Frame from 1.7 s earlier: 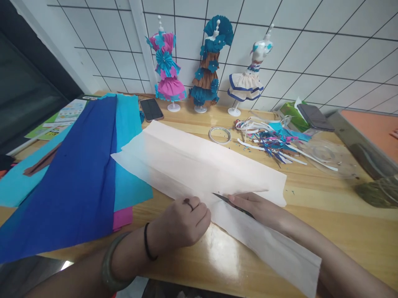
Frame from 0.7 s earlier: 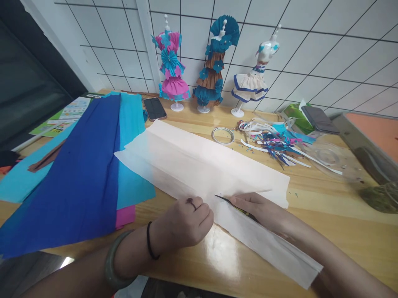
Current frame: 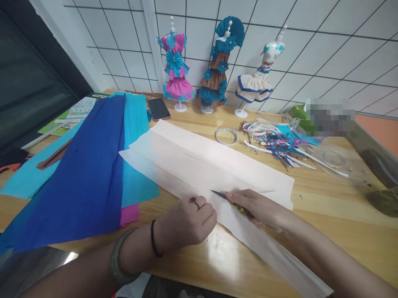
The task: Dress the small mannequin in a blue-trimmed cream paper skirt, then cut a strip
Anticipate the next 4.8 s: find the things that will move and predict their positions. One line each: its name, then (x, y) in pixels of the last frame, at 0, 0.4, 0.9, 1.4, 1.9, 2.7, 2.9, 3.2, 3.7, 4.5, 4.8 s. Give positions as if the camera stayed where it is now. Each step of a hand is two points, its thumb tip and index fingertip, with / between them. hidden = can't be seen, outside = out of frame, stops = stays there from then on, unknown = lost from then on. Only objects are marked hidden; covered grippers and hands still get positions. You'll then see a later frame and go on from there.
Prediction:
small yellow-handled snips: (231, 202) (232, 202) (232, 202) (230, 202) (230, 203) (230, 203) (228, 202) (224, 198) stops
left hand: (209, 214)/(211, 215) (209, 214)/(210, 216) (209, 213)/(210, 216) (210, 214)/(209, 217) (210, 216)/(208, 218) (210, 215)/(209, 218) (210, 216)/(209, 218) (211, 217)/(210, 218) (210, 217)/(209, 219) (210, 215)/(209, 218) (197, 206)/(198, 206)
right hand: (223, 192)/(233, 210) (223, 192)/(236, 209) (225, 192)/(238, 213) (222, 191)/(237, 212) (221, 192)/(236, 209) (221, 192)/(234, 210) (220, 191)/(231, 209) (216, 188)/(229, 207) stops

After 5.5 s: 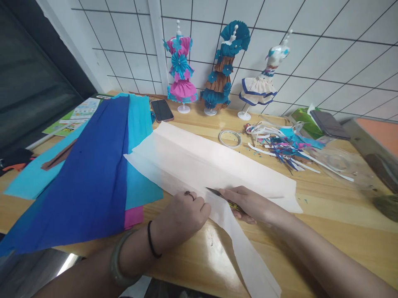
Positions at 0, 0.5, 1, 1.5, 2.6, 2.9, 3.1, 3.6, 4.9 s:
small yellow-handled snips: (226, 200) (220, 196) (218, 194) (216, 194) (216, 193) (212, 191) (209, 190) (205, 189) (237, 189)
right hand: (218, 189)/(229, 207) (212, 186)/(224, 204) (209, 185)/(223, 202) (209, 187)/(223, 203) (210, 186)/(224, 204) (205, 184)/(213, 201) (202, 184)/(209, 200) (200, 184)/(210, 201) (237, 193)/(247, 202)

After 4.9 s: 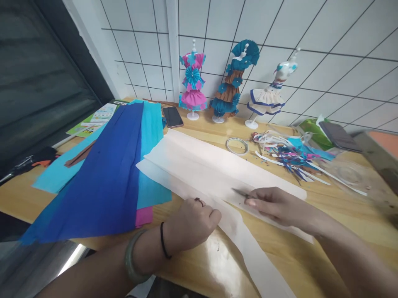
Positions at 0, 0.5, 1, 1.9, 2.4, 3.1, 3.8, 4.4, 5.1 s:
cream crepe paper sheet: (218, 182) (222, 184) (263, 216) (269, 222) (264, 214) (259, 210) (259, 208) (258, 206) (257, 204)
small yellow-handled snips: (245, 195) (289, 182) (366, 227) (310, 254) (270, 236) (275, 238) (262, 233) (257, 230) (247, 222)
left hand: (210, 216)/(209, 223) (211, 213)/(210, 216) (244, 257)/(242, 257) (217, 233)/(215, 229) (221, 237)/(219, 237) (223, 228)/(220, 231) (224, 228)/(221, 235) (226, 230)/(224, 234) (227, 232)/(227, 234)
right hand: (246, 198)/(255, 209) (283, 189)/(285, 186) (347, 233)/(351, 233) (302, 262)/(306, 270) (273, 233)/(276, 254) (275, 231)/(278, 253) (256, 217)/(259, 241) (250, 214)/(254, 238) (241, 210)/(253, 231)

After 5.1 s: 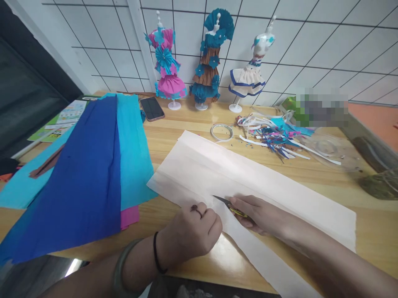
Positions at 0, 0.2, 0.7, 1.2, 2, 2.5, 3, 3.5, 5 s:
small yellow-handled snips: (233, 207) (232, 206) (232, 206) (232, 206) (231, 207) (226, 204) (225, 204) (222, 202) (215, 200)
left hand: (213, 220)/(213, 221) (213, 220)/(213, 222) (213, 220)/(210, 226) (212, 220)/(212, 223) (214, 220)/(212, 224) (212, 220)/(210, 226) (213, 219)/(211, 225) (213, 220)/(209, 227) (213, 221)/(209, 230)
right hand: (226, 196)/(239, 214) (226, 196)/(238, 212) (226, 196)/(234, 213) (225, 196)/(231, 213) (222, 197)/(235, 218) (219, 193)/(232, 210) (220, 194)/(229, 210) (214, 193)/(226, 210) (208, 193)/(219, 211)

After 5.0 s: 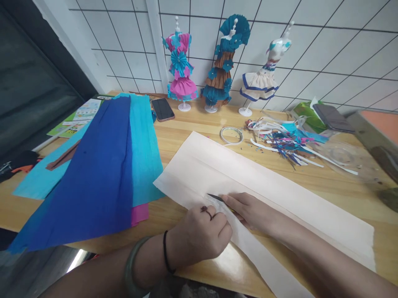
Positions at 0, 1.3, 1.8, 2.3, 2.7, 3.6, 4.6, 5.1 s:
small yellow-handled snips: (225, 203) (221, 201) (222, 202) (216, 198) (213, 197) (220, 198) (219, 187) (208, 177)
left hand: (224, 223)/(219, 233) (224, 226)/(221, 232) (224, 227)/(221, 234) (226, 228)/(221, 236) (224, 227)/(220, 236) (225, 230)/(226, 233) (177, 153)/(173, 156) (191, 161)/(189, 152)
right hand: (219, 195)/(229, 214) (215, 195)/(223, 214) (215, 194)/(220, 213) (212, 193)/(208, 203) (210, 192)/(211, 210) (210, 204)/(226, 213) (209, 200)/(219, 201) (196, 184)/(208, 189)

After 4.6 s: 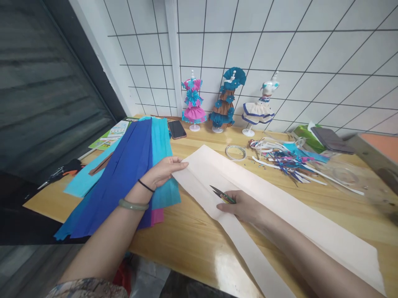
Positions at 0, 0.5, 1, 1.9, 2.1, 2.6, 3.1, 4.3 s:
cream crepe paper sheet: (255, 197) (248, 196) (244, 191) (240, 189) (240, 189) (240, 188) stops
small yellow-handled snips: (225, 196) (215, 187) (207, 183) (204, 180) (204, 181) (204, 180) (203, 179) (201, 175)
left hand: (190, 165)/(186, 167) (201, 172)/(199, 165) (198, 171)/(196, 163) (195, 170)/(193, 160) (195, 170)/(193, 159) (195, 170)/(193, 160) (195, 170)/(193, 159) (193, 166)/(193, 157)
right hand: (215, 207)/(225, 209) (204, 191)/(215, 197) (205, 176)/(211, 193) (202, 173)/(205, 190) (202, 173)/(200, 189) (202, 173)/(201, 190) (201, 174)/(200, 188) (198, 169)/(198, 186)

